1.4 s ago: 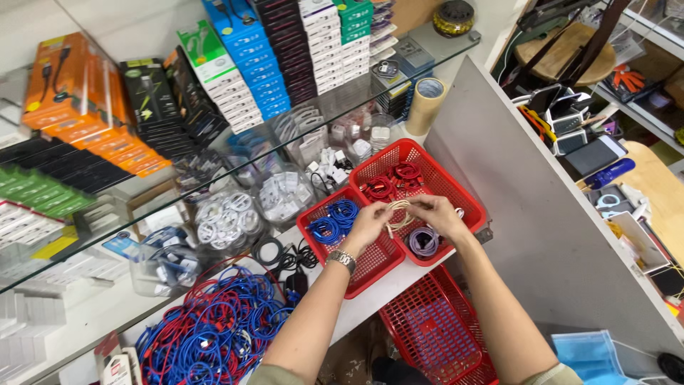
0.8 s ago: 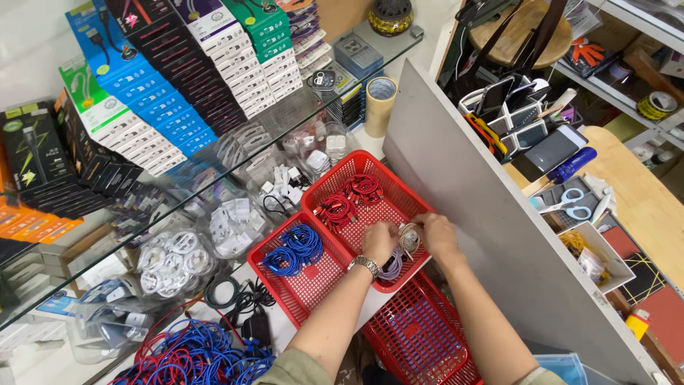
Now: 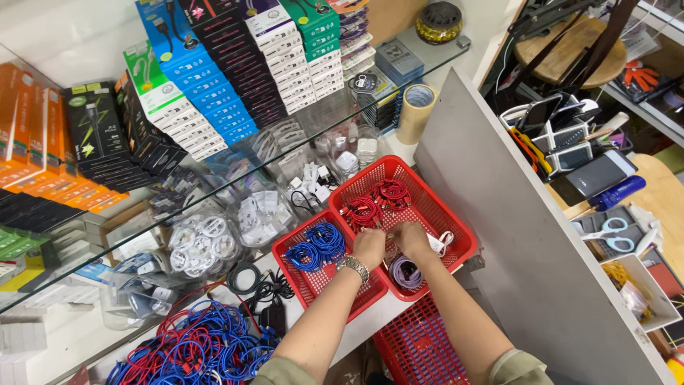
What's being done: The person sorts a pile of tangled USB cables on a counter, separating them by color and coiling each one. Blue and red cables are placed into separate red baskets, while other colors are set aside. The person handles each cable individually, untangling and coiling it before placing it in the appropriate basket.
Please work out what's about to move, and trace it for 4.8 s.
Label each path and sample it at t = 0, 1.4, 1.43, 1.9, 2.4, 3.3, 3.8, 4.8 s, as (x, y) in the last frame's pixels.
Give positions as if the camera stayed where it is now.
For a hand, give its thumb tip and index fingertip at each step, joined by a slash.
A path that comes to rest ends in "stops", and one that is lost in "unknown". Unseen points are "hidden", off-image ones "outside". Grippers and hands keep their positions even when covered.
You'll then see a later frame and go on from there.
beige coiled cable: (391, 246) (391, 264) stops
blue USB cable: hidden hidden hidden (165, 364) (112, 366) (129, 341) (83, 359) (97, 361)
left hand: (380, 245)/(379, 243) (154, 313)/(164, 304) (149, 318)/(160, 309) (148, 361)/(154, 350) (89, 380)/(107, 364) (92, 375)/(108, 359) outside outside
right hand: (397, 237)/(390, 231) (187, 329)/(191, 323) (183, 342)/(189, 335) (182, 364)/(182, 345) (132, 354)/(135, 331) (171, 312)/(181, 295) (149, 342)/(192, 324) (178, 325)/(190, 324)

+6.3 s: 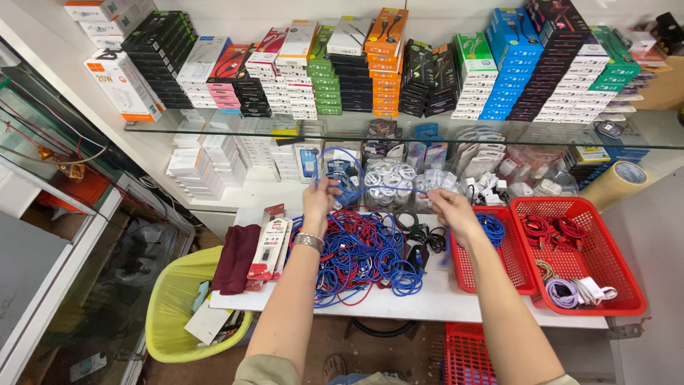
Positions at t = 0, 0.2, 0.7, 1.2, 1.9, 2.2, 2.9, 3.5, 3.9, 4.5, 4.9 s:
blue USB cable: (374, 186) (374, 213) (391, 223) (389, 192) (358, 205) (371, 186) (372, 191) (365, 190) (366, 184) (387, 202) (392, 188)
left hand: (324, 175)/(336, 183) (339, 176)/(349, 187) (324, 167)/(330, 181) (356, 199)/(359, 213) (360, 172)/(371, 173) (354, 195)/(363, 203) (363, 190)/(365, 210) (356, 164)/(367, 165) (345, 165)/(355, 167) (380, 198)/(377, 217) (397, 172)/(405, 174)
right hand: (427, 198)/(418, 200) (414, 240)/(408, 235) (437, 238)/(432, 251) (413, 190)/(409, 189) (347, 237)/(340, 251) (389, 176)/(384, 187) (394, 184)/(388, 192) (377, 225)/(372, 225) (423, 200)/(417, 197) (417, 196)/(408, 205) (385, 239)/(375, 244)

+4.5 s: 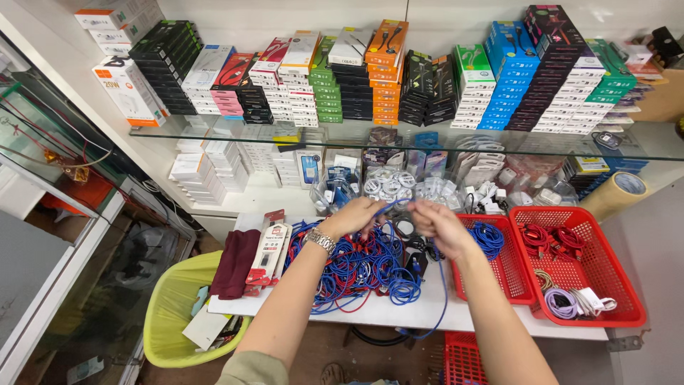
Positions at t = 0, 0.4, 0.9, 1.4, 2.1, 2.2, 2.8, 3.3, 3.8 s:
blue USB cable: (389, 209) (396, 195) (392, 196) (378, 217) (385, 210) (385, 209) (393, 208) (394, 211) (398, 219)
left hand: (382, 204)/(379, 223) (400, 179)/(408, 181) (380, 182)/(389, 197) (384, 203)/(382, 227) (384, 195)/(386, 208) (385, 196)/(389, 211) (388, 211)/(389, 206) (392, 210)/(393, 201) (407, 215)/(405, 214)
right hand: (419, 203)/(410, 211) (387, 246)/(376, 250) (432, 204)/(425, 204) (419, 195)/(413, 197) (390, 215)/(390, 214) (390, 212)/(397, 203) (400, 215)/(404, 207) (396, 217)/(399, 209) (413, 222)/(407, 214)

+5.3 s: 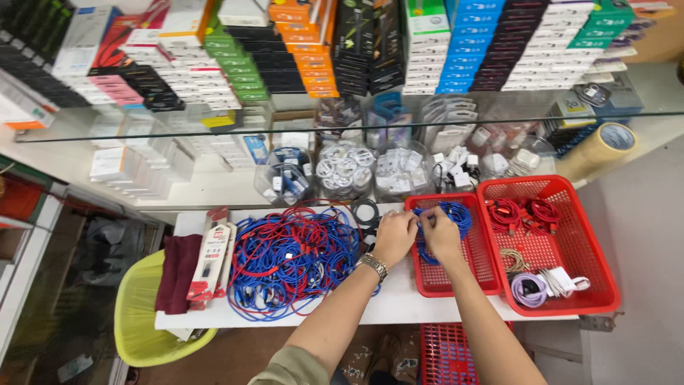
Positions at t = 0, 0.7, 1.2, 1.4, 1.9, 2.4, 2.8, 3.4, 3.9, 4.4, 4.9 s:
blue USB cable: (426, 237) (426, 269) stops
red USB cable: hidden (295, 227) (291, 194) (300, 175) (339, 186) (349, 179) (362, 184) (297, 178) (311, 192) (316, 162) (336, 156)
left hand: (415, 221)/(414, 223) (281, 227)/(286, 227) (276, 190)/(287, 203) (261, 163)/(278, 179) (324, 230)/(319, 223) (333, 215)/(337, 203) (351, 194)/(350, 191) (229, 162)/(250, 172) (258, 173)/(283, 172) (312, 231)/(308, 222) (295, 170)/(316, 174)
right hand: (422, 218)/(425, 220) (312, 267)/(309, 256) (301, 199)/(306, 202) (314, 191)/(310, 196) (350, 154)/(346, 157) (388, 157)/(377, 163) (378, 170)/(368, 178) (392, 165)/(395, 176) (329, 232)/(329, 226) (346, 109)/(334, 118) (421, 161)/(409, 178)

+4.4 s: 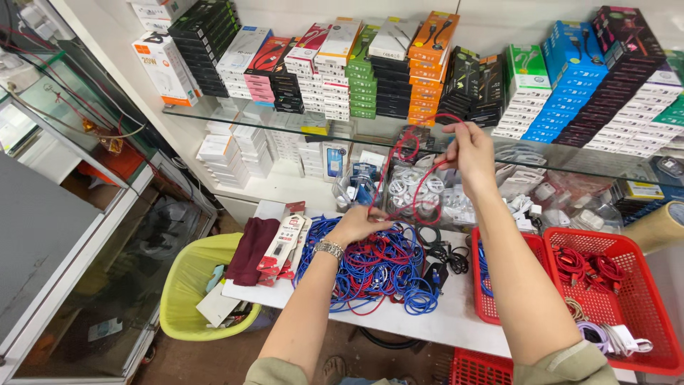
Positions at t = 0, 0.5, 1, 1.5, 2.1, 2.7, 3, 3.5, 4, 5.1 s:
red USB cable: (414, 166) (440, 161) (439, 221) (434, 193) (442, 198) (405, 190) (398, 185) (411, 179) (392, 207) (400, 188)
left hand: (390, 226)/(384, 220) (396, 167)/(409, 176) (446, 200)/(438, 206) (394, 159)/(398, 171) (424, 200)/(421, 209) (390, 200)/(396, 209) (367, 196)/(368, 202) (381, 191)/(387, 206) (385, 201)/(385, 209) (397, 174)/(405, 178)
right hand: (460, 124)/(444, 131) (523, 175)/(507, 188) (459, 230)/(458, 228) (482, 231)/(467, 237) (451, 204)/(445, 199) (435, 188)/(432, 192) (429, 186)/(426, 189) (460, 175)/(454, 180) (410, 216)/(405, 218) (398, 218)/(393, 223)

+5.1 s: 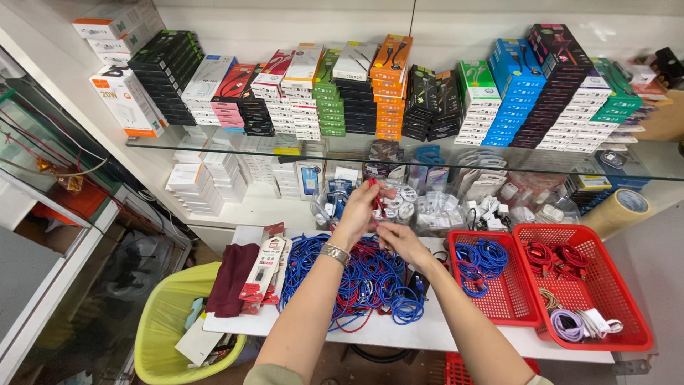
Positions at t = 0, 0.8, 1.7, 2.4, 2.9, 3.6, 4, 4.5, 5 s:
red USB cable: (377, 200) (361, 196) (379, 235) (386, 224) (401, 228) (438, 238) (514, 253) (585, 250) (581, 252)
left hand: (373, 186)/(382, 190) (382, 198)/(378, 208) (388, 225)/(380, 241) (385, 208)/(386, 227) (394, 226)/(398, 221) (430, 230)/(435, 224) (525, 250)/(513, 245) (571, 246)/(581, 231) (574, 256)/(577, 235)
right hand: (379, 230)/(375, 235) (388, 230)/(382, 230) (405, 216)/(403, 214) (393, 222)/(395, 211) (409, 222)/(413, 214) (442, 235)/(450, 221) (531, 262)/(527, 247) (594, 264)/(598, 261) (589, 261)/(598, 269)

